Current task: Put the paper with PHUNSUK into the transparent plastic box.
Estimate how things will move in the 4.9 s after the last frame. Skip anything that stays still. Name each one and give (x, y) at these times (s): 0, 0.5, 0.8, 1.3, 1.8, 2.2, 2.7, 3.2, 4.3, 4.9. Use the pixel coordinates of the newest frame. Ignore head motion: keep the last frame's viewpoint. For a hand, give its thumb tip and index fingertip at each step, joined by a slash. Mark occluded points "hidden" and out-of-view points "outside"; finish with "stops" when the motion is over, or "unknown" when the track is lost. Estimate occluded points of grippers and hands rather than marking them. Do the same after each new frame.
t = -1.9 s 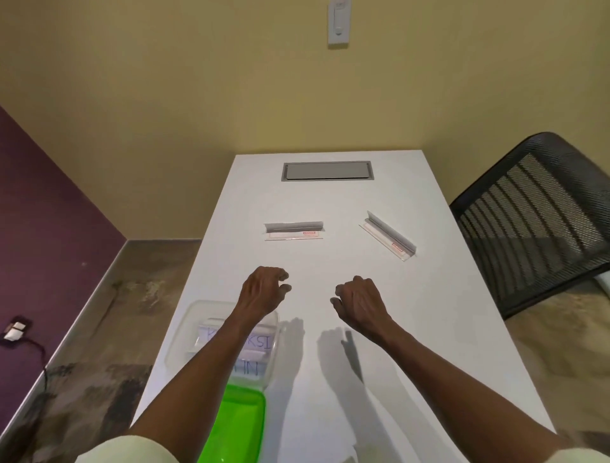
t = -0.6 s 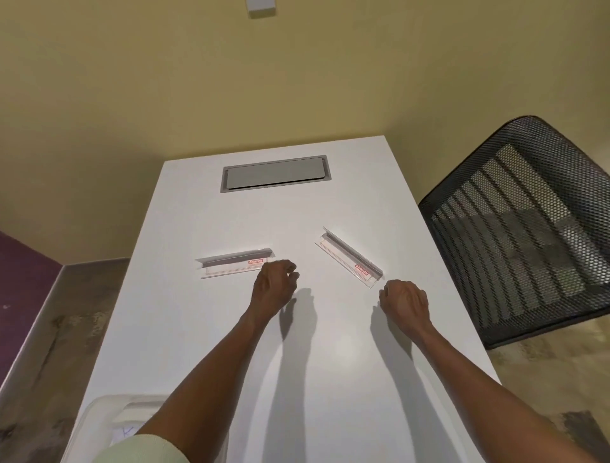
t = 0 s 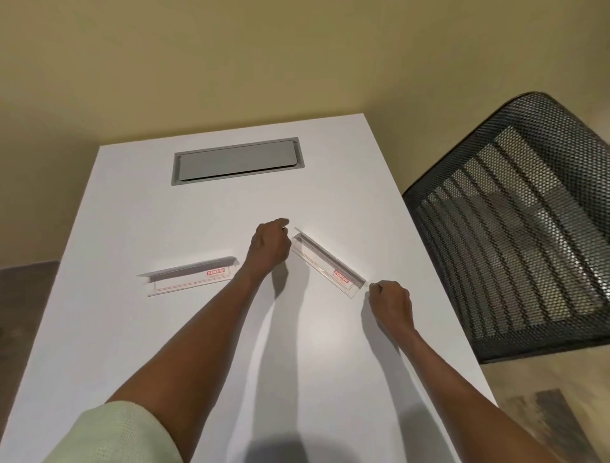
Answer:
PHUNSUK name card: (327, 263) (331, 264) (328, 264) (323, 259) (323, 263) (324, 275) (325, 276) (325, 275) (323, 282) (313, 310)
left hand: (280, 231)/(284, 222) (296, 221)/(292, 239) (293, 227)/(292, 238) (282, 234)/(280, 246) (277, 264)/(272, 273) (278, 281)/(267, 291) (274, 285)/(263, 292) (276, 275)/(282, 257) (274, 274)/(278, 276) (239, 316)/(258, 309)
right hand: (382, 289)/(382, 305) (372, 280)/(366, 290) (365, 279)/(364, 286) (366, 281)/(362, 286) (367, 283)/(364, 280) (368, 286)/(368, 282) (379, 289)/(373, 281) (371, 281)/(367, 261) (371, 280)/(366, 275) (386, 303)/(363, 287)

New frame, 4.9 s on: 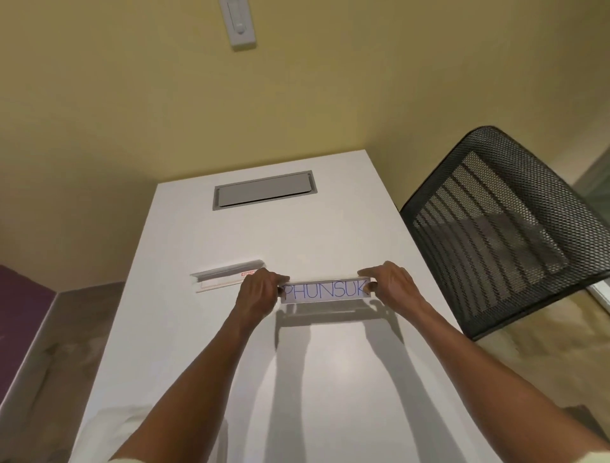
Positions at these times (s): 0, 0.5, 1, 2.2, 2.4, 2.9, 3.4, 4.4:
PHUNSUK name card: (325, 290) (308, 311) (273, 342) (143, 419) (135, 423) (144, 433) (151, 443) (154, 449)
left hand: (272, 287)/(284, 287) (246, 315)/(263, 304) (195, 350)/(220, 328) (60, 433)/(78, 408) (56, 436)/(73, 412) (73, 444)/(85, 420) outside/(88, 453) (67, 461)/outside
right hand: (379, 280)/(362, 271) (359, 302)/(350, 289) (330, 340)/(327, 331) (184, 429)/(191, 416) (175, 435)/(182, 430) (185, 441)/(189, 430) (204, 458)/(194, 458) (208, 442)/(196, 451)

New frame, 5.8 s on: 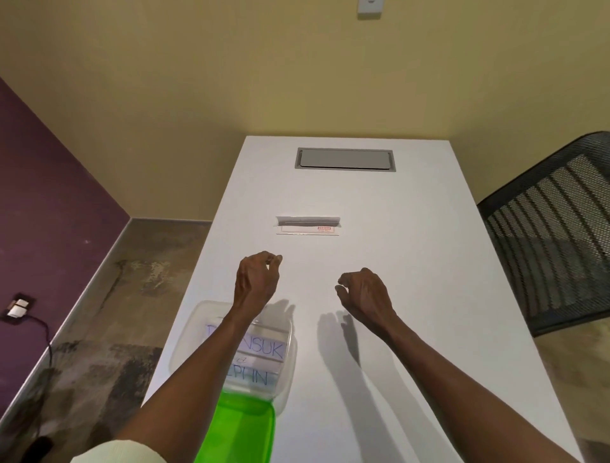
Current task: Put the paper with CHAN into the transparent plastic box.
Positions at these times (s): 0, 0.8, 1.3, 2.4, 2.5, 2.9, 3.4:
CHAN name card: (308, 225) (308, 225) (308, 225) (308, 226) (308, 227) (314, 218) (326, 232)
left hand: (276, 256)/(276, 265) (265, 224)/(270, 233) (271, 217)/(274, 219) (276, 219)/(274, 216) (279, 221)/(276, 218) (283, 221)/(283, 218) (295, 237)/(295, 233)
right hand: (345, 287)/(351, 293) (363, 243)/(365, 243) (352, 230)/(351, 224) (340, 218)/(339, 222) (342, 221)/(340, 225) (352, 223)/(349, 222) (360, 235)/(356, 230)

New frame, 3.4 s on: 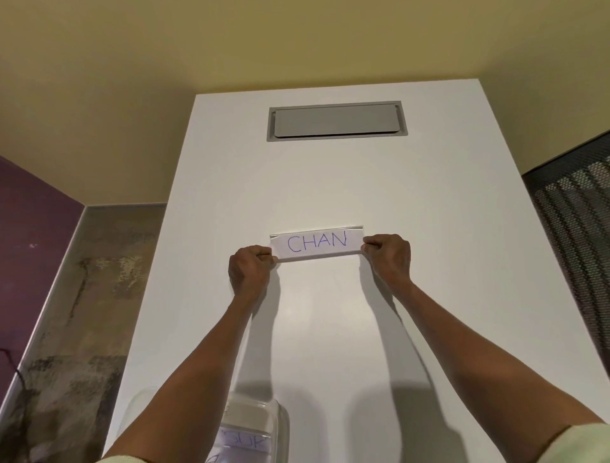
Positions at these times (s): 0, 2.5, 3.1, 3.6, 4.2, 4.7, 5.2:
CHAN name card: (316, 242) (318, 247) (323, 259) (310, 289) (264, 377) outside outside
left hand: (273, 259)/(272, 252) (273, 251)/(279, 241) (268, 270)/(273, 253) (241, 288)/(251, 266) (189, 364)/(197, 329) (133, 439)/(139, 399) outside/(127, 430)
right hand: (365, 248)/(360, 240) (366, 248)/(357, 231) (374, 254)/(366, 235) (378, 285)/(367, 258) (344, 378)/(332, 341) outside/(281, 461) outside

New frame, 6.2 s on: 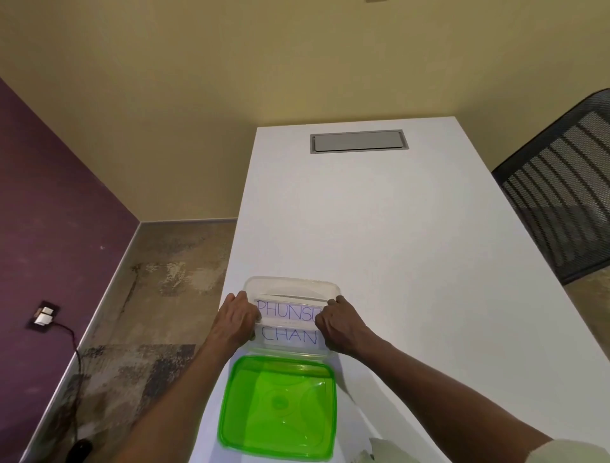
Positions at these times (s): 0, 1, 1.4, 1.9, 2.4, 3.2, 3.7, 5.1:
PHUNSUK name card: (290, 311) (290, 311) (290, 311) (290, 311) (296, 309) (379, 276) (402, 267) (399, 264)
CHAN name card: (290, 336) (288, 337) (289, 338) (289, 338) (293, 335) (389, 299) (412, 287) (402, 285)
transparent plastic box: (290, 320) (290, 320) (290, 320) (290, 319) (292, 316) (373, 281) (396, 275) (399, 273)
left hand: (255, 333)/(258, 312) (256, 346)/(259, 319) (251, 284)/(253, 284) (237, 301)/(242, 305) (240, 298)/(240, 298) (327, 270)/(333, 269) (356, 267)/(366, 261) (324, 271)/(321, 266)
right hand: (342, 342)/(338, 338) (328, 342)/(333, 332) (327, 293)/(332, 291) (338, 315)/(350, 327) (342, 311)/(350, 326) (439, 267)/(454, 285) (458, 260)/(471, 270) (449, 242)/(442, 245)

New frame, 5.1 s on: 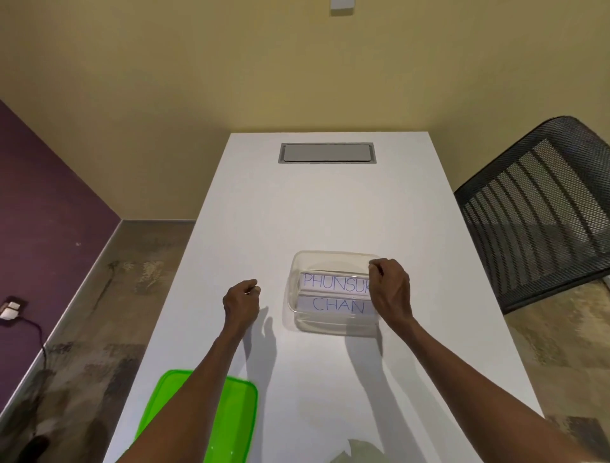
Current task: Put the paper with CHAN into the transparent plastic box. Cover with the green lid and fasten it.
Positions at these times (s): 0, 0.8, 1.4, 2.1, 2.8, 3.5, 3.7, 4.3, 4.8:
green plastic lid: (198, 420) (198, 420) (199, 422) (216, 357) (280, 263) (322, 232) (322, 230) (340, 255) (339, 273)
left hand: (255, 289)/(255, 283) (165, 369)/(163, 357) (165, 392)/(159, 382) (174, 329)/(169, 316) (224, 235)/(225, 226) (268, 204)/(273, 192) (267, 205)/(270, 186) (283, 241)/(283, 238) (286, 265)/(290, 266)
right hand: (376, 268)/(370, 270) (255, 383)/(265, 382) (259, 402)/(262, 404) (279, 339)/(278, 345) (352, 260)/(350, 255) (369, 239)/(358, 259) (369, 245)/(358, 259) (388, 261)/(380, 254) (381, 280)/(396, 263)

